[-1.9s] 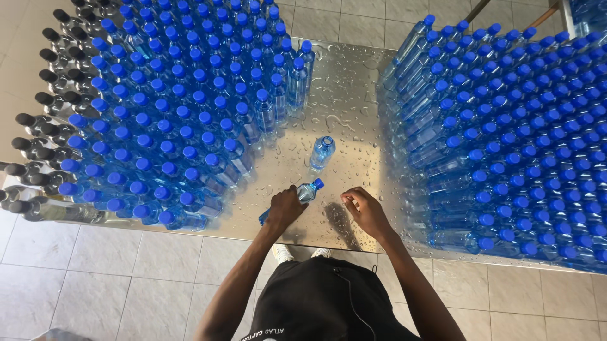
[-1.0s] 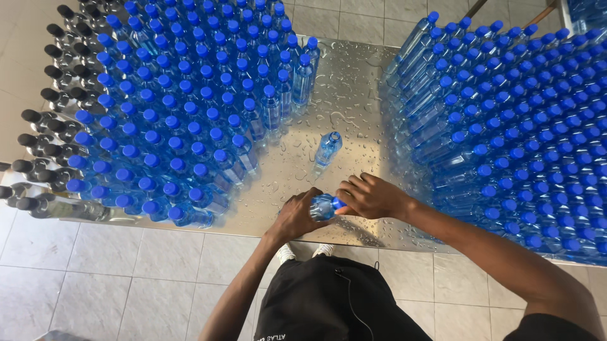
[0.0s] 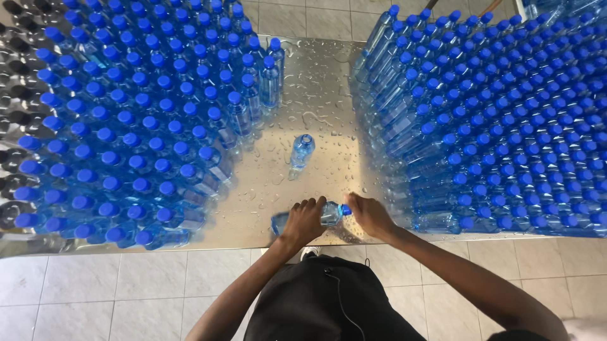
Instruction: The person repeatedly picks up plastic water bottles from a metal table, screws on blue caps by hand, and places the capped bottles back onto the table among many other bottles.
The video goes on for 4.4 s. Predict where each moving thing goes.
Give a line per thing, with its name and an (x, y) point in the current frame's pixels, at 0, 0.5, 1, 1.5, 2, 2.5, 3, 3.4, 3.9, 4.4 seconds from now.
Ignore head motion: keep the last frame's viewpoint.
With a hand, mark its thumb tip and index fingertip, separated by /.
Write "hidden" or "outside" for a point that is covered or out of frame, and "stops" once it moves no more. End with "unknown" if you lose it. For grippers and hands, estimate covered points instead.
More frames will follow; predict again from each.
blue-capped plastic water bottle: (309, 218) (357, 195) hidden hidden hidden hidden hidden hidden hidden hidden
blue-capped plastic water bottle: (180, 215) (180, 215) (180, 215) (180, 215) (217, 226) (277, 195) (275, 196) (273, 198) (269, 197) (274, 189)
left hand: (328, 225)/(322, 203) (373, 204)/(368, 184) (340, 206)/(333, 178) (195, 264)/(184, 260) (244, 231)/(201, 222) (290, 199)/(273, 190) (283, 202)/(268, 195) (281, 204)/(267, 197) (293, 206)/(266, 181) (293, 200)/(274, 178)
right hand: (346, 195)/(354, 212) (382, 184)/(386, 181) (414, 157)/(428, 147) (205, 236)/(206, 205) (218, 240)/(223, 213) (328, 203)/(326, 196) (324, 203)/(320, 201) (317, 209)/(313, 205) (311, 213)/(307, 211) (307, 198)/(305, 192)

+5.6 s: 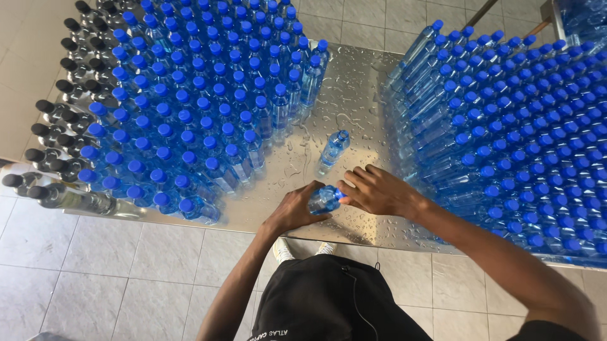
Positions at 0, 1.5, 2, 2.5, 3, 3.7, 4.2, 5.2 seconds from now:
blue-capped plastic water bottle: (322, 201) (387, 213) (445, 193) (446, 193) hidden hidden hidden hidden
blue-capped plastic water bottle: (255, 152) (255, 152) (255, 152) (255, 152) (255, 152) (297, 186) (316, 191) (344, 224)
left hand: (327, 219)/(325, 187) (385, 222)/(398, 209) (439, 205)/(427, 176) (428, 207)/(409, 179) (283, 226)/(266, 217) (311, 203)/(291, 165) (322, 205)/(323, 180) (353, 240)/(365, 210)
right hand: (341, 203)/(338, 182) (423, 213)/(423, 234) (450, 190)/(456, 183) (454, 193)/(465, 176) (278, 180)/(280, 154) (318, 198)/(321, 175) (329, 196)/(335, 179) (368, 234)/(374, 214)

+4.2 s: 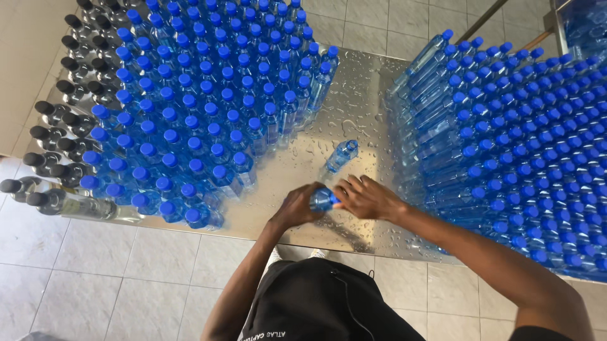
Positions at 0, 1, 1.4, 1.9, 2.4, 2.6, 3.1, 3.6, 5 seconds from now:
blue-capped plastic water bottle: (320, 200) (348, 235) (351, 238) (384, 229) (460, 238) hidden hidden hidden hidden
blue-capped plastic water bottle: (246, 173) (246, 173) (246, 173) (246, 173) (246, 173) (245, 174) (242, 174) (286, 200) (346, 229)
left hand: (325, 213)/(327, 188) (357, 253)/(369, 221) (363, 258)/(373, 230) (386, 233)/(400, 224) (401, 230)/(402, 202) (344, 235)/(343, 216) (264, 233)/(256, 219) (305, 218)/(283, 177) (351, 244)/(363, 221)
right hand: (333, 206)/(339, 188) (372, 247)/(379, 226) (378, 248)/(384, 232) (424, 233)/(424, 237) (455, 220)/(475, 206) (444, 218)/(464, 203) (235, 186)/(244, 156) (306, 213)/(304, 190) (372, 242)/(382, 220)

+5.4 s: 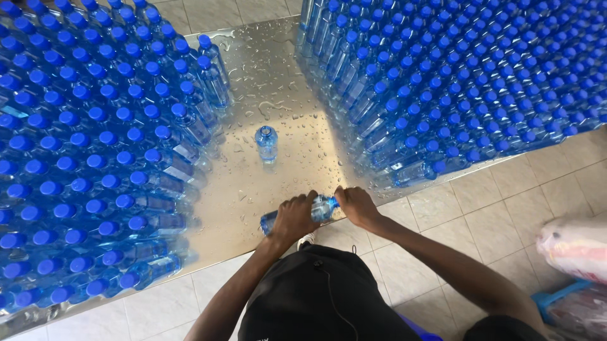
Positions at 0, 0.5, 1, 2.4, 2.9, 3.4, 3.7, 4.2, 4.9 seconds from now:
blue-capped plastic water bottle: (299, 214) (324, 209) (385, 195) hidden hidden hidden hidden hidden hidden
blue-capped plastic water bottle: (161, 224) (161, 224) (161, 224) (161, 224) (161, 224) (161, 224) (161, 224) (163, 224) (219, 221)
left hand: (318, 222)/(315, 201) (336, 212)/(346, 199) (395, 216)/(387, 180) outside outside outside outside outside (237, 242)/(194, 220)
right hand: (335, 193)/(343, 203) (359, 201)/(366, 220) (392, 194)/(394, 184) (176, 227)/(170, 215) (171, 230)/(165, 208) (179, 227)/(169, 206) (180, 227)/(167, 206) (171, 240)/(162, 206) (229, 233)/(227, 199)

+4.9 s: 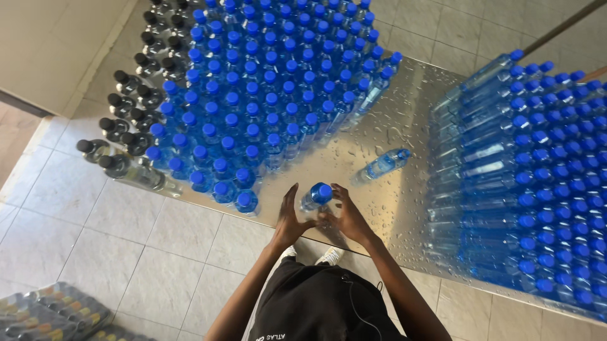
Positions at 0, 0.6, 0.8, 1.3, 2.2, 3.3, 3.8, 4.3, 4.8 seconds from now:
blue-capped plastic water bottle: (317, 197) (343, 192) (349, 197) (324, 190) (348, 192) (333, 194) (373, 219) (397, 253) (407, 250)
left hand: (317, 223)/(297, 184) (349, 206)/(345, 177) (363, 215)/(353, 182) (339, 190)/(323, 178) (354, 216)/(349, 176) (348, 209)/(337, 178) (373, 243)/(381, 209) (397, 281)/(412, 265) (400, 269)/(409, 246)
right hand: (320, 212)/(333, 184) (362, 192)/(355, 175) (380, 188)/(377, 171) (400, 218)/(399, 211) (398, 214)/(396, 207) (387, 221)/(382, 208) (394, 224)/(397, 205) (410, 281)/(422, 265) (430, 256)/(432, 261)

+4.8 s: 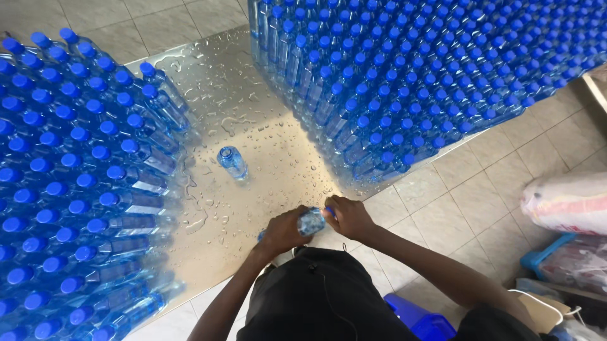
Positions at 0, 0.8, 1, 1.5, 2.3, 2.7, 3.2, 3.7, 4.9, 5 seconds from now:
blue-capped plastic water bottle: (300, 225) (260, 87) (233, 40) (237, 25) stops
blue-capped plastic water bottle: (163, 89) (163, 89) (163, 89) (148, 85) (258, 189) (236, 243) (235, 247) (230, 249) (259, 225) (264, 222)
left hand: (313, 238)/(309, 211) (297, 177)/(267, 155) (266, 270)/(237, 258) (244, 273)/(225, 264) (296, 213)/(254, 178) (263, 252)/(248, 220) (254, 251)/(240, 219) (248, 248)/(237, 220) (272, 229)/(267, 205) (281, 228)/(270, 203)
right hand: (324, 210)/(331, 210) (261, 73)/(266, 61) (231, 21)/(233, 11) (169, 98)/(146, 59) (267, 202)/(274, 158) (261, 222)/(251, 204) (259, 231)/(261, 207) (253, 206)/(274, 217) (282, 189)/(307, 200) (288, 190)/(301, 190)

